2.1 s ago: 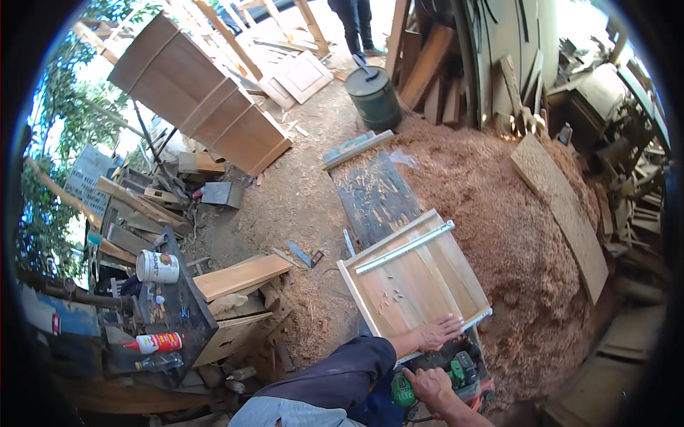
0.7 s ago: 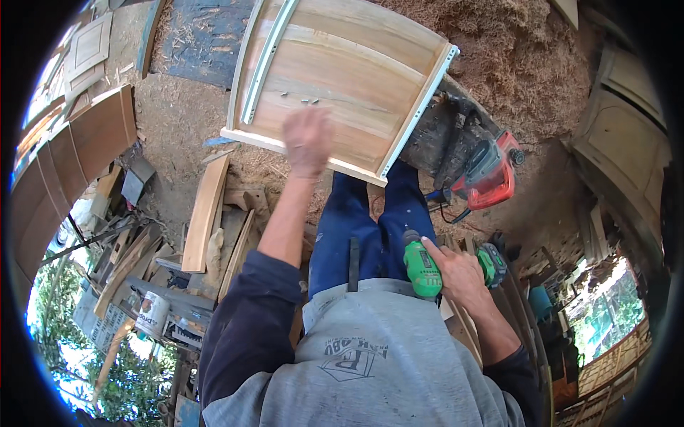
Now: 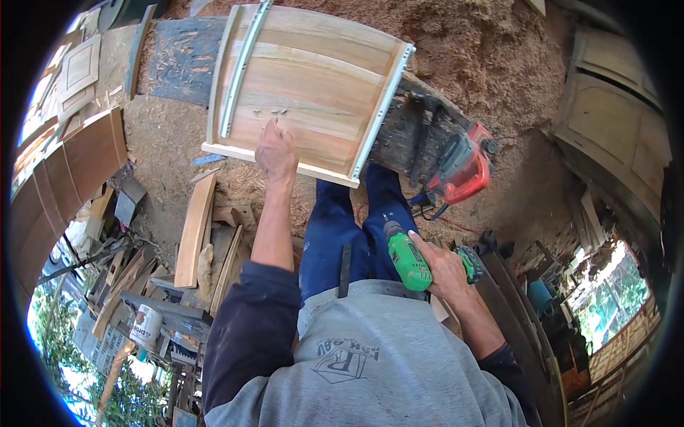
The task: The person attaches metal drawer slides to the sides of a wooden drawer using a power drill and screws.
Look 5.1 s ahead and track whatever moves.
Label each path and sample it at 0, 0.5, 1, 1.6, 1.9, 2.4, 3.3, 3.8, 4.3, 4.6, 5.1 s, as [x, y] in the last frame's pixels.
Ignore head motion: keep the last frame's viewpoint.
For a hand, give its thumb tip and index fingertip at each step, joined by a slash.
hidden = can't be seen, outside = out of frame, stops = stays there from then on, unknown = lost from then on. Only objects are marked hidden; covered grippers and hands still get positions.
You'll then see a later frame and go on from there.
green cordless drill: [408, 259] [431, 219] [441, 207] [426, 183] [425, 175] [419, 174] [420, 172] [422, 171] [417, 157] [431, 173] [440, 210]
small metal screw: [277, 121] [393, 154] [396, 146] [387, 131] [385, 126] [386, 125] [389, 123] [390, 123] [385, 116] [379, 116] [369, 117]
left hand: [287, 128]/[281, 124] [380, 137]/[385, 141] [385, 132]/[392, 136] [381, 126]/[389, 125] [379, 122]/[388, 120] [378, 123]/[389, 120] [382, 120]/[391, 117] [382, 120]/[391, 117] [381, 121]/[387, 117] [375, 119]/[385, 115] [370, 116]/[370, 109]
right hand: [415, 270]/[415, 231] [426, 231]/[441, 189] [436, 217]/[449, 174] [429, 198]/[434, 149] [425, 190]/[428, 140] [422, 188]/[424, 139] [421, 187]/[425, 136] [421, 186]/[425, 133] [420, 178]/[419, 123] [431, 187]/[434, 138] [440, 219]/[449, 175]

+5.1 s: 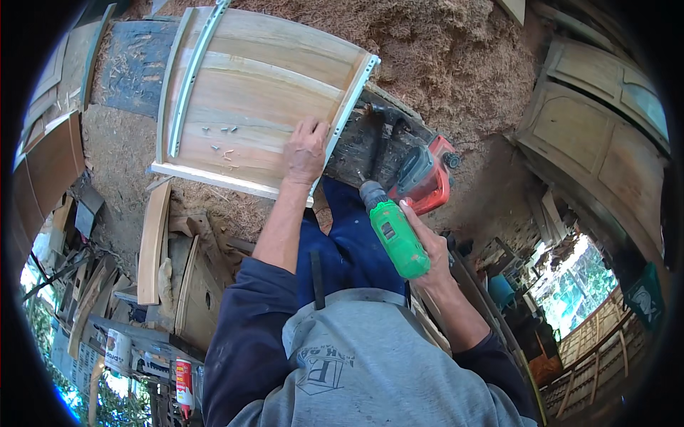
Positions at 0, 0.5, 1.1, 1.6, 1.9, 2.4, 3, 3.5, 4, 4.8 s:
green cordless drill: [397, 236] [398, 231] [403, 239] [405, 237] [407, 233] [391, 218] [382, 191] [376, 176] [382, 179] [382, 174]
small metal screw: [324, 132] [311, 134] [350, 163] [350, 163] [349, 163] [350, 150] [346, 137] stops
left hand: [325, 132]/[325, 125] [316, 139]/[314, 136] [340, 148]/[348, 153] [341, 154]/[349, 157] [343, 153]/[352, 158] [345, 143]/[353, 143] [339, 131]/[346, 129] stops
right hand: [396, 244]/[407, 201] [395, 243]/[409, 198] [396, 254]/[411, 204] [398, 251]/[412, 204] [402, 242]/[412, 200] [393, 230]/[400, 185] [386, 209]/[387, 154] [382, 196]/[375, 142] [383, 201]/[381, 144] [391, 193]/[377, 134]

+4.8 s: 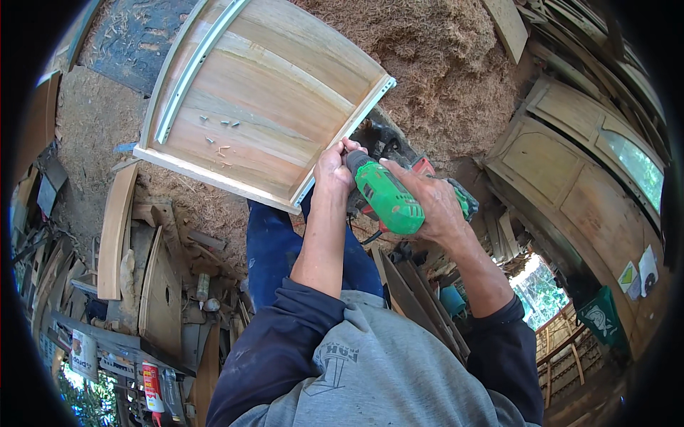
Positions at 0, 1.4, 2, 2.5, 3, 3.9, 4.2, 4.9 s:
green cordless drill: [386, 195] [383, 198] [381, 195] [377, 196] [377, 198] [370, 191] stops
white metal drawer slide: [191, 65] [191, 65] [191, 65] [191, 65] [191, 65] [182, 78] [185, 78] [202, 51]
left hand: [337, 139]/[345, 138] [329, 136]/[351, 139] [331, 140]/[351, 139] [331, 140]/[352, 139] [331, 141]/[352, 141] [334, 140]/[355, 140] [336, 135]/[357, 135] [215, 116]/[212, 107]
right hand: [390, 214]/[388, 157] [390, 214]/[382, 161] [393, 217]/[378, 156] [397, 207]/[373, 156] [395, 200]/[371, 155] [386, 184]/[368, 155] [390, 179]/[363, 156] [386, 177]/[362, 161]

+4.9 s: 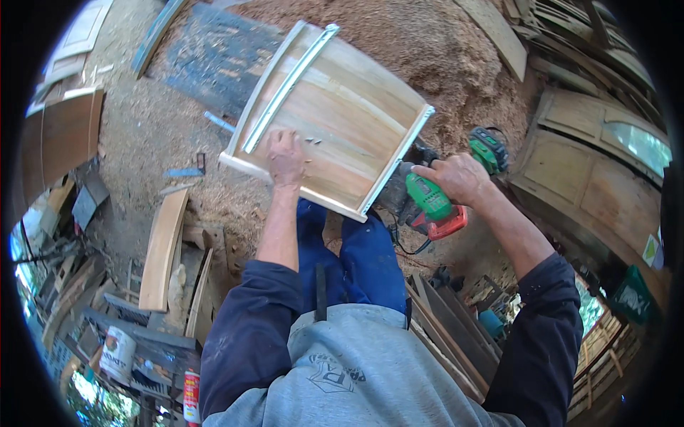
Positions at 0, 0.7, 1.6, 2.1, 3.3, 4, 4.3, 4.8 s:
green cordless drill: [427, 194] [420, 200] [471, 205] [464, 187] [458, 160] [460, 150] stops
white metal drawer slide: [399, 159] [399, 159] [399, 159] [399, 159] [397, 133] [404, 126] [406, 127] [384, 166]
small metal screw: hidden [281, 127] [420, 153] [415, 143] [406, 135] [411, 128] stops
left hand: [295, 137]/[292, 129] [291, 135]/[288, 130] [415, 138]/[419, 141] [411, 132]/[417, 135] [402, 130]/[408, 130] [406, 126]/[413, 125] stops
right hand: [438, 179]/[418, 170] [428, 187]/[425, 183] [465, 211]/[478, 178] [462, 195]/[472, 160] [460, 179]/[465, 135] [464, 171]/[464, 126] [464, 165]/[464, 125] [466, 164]/[463, 125]

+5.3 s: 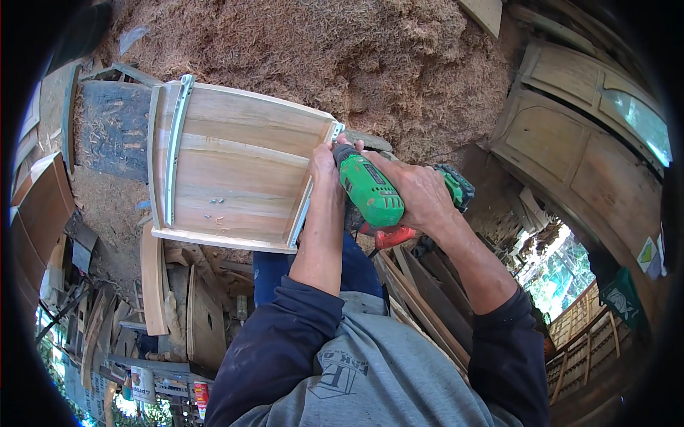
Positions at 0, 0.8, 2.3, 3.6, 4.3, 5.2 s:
green cordless drill: [370, 188] [368, 185] [369, 192] [259, 185] [273, 168] [257, 146]
white metal drawer slide: [311, 186] [315, 180] [320, 184] [321, 167] [320, 177] [248, 89]
white metal drawer slide: [173, 148] [173, 148] [177, 149] [191, 139] [189, 133] [195, 232]
left hand: [328, 141]/[341, 136] [332, 144]/[346, 138] [340, 135]/[352, 131] [170, 151]/[167, 156] [173, 147]/[171, 154] [214, 230]/[224, 234]
right hand: [377, 213]/[368, 151] [384, 211]/[366, 150] [384, 177]/[357, 154] [279, 208]/[280, 179] [309, 177]/[315, 169] [262, 89]/[270, 73]

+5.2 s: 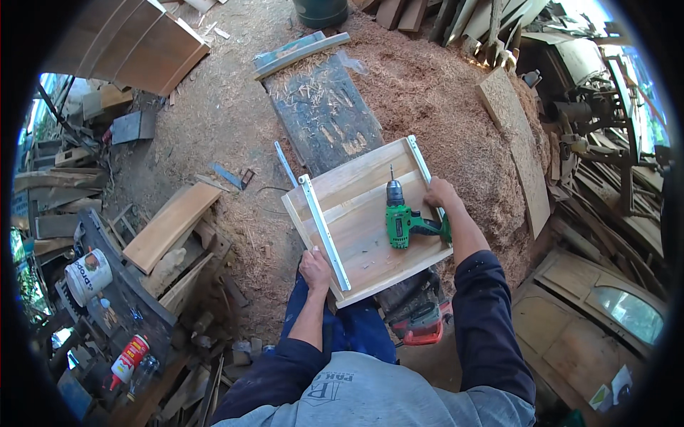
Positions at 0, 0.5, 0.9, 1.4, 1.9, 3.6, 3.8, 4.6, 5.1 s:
green cordless drill: [398, 222] [402, 214] [382, 206] stops
wooden drawer: [369, 222] [385, 222] [377, 219] stops
white metal drawer slide: [432, 189] [405, 159] [354, 159] [351, 158] [358, 155] stops
white metal drawer slide: [324, 234] [356, 269] [375, 268] [376, 269] [385, 266] [388, 278] [390, 277] [400, 275] [378, 283]
left hand: [316, 246]/[314, 255] [362, 281]/[366, 289] [388, 281]/[391, 274] [371, 284]/[368, 280] [355, 279]/[355, 272] [371, 292]/[380, 278] [378, 287]/[394, 275] [397, 281]/[412, 273] [407, 280]/[413, 274]
right hand: [427, 194]/[433, 189] [406, 164]/[406, 159] [355, 157]/[357, 157] [390, 234]/[389, 225] [400, 269]/[395, 271] [403, 272]/[400, 268] [404, 272]/[399, 272] [423, 266]/[416, 273] [419, 256]/[422, 254]

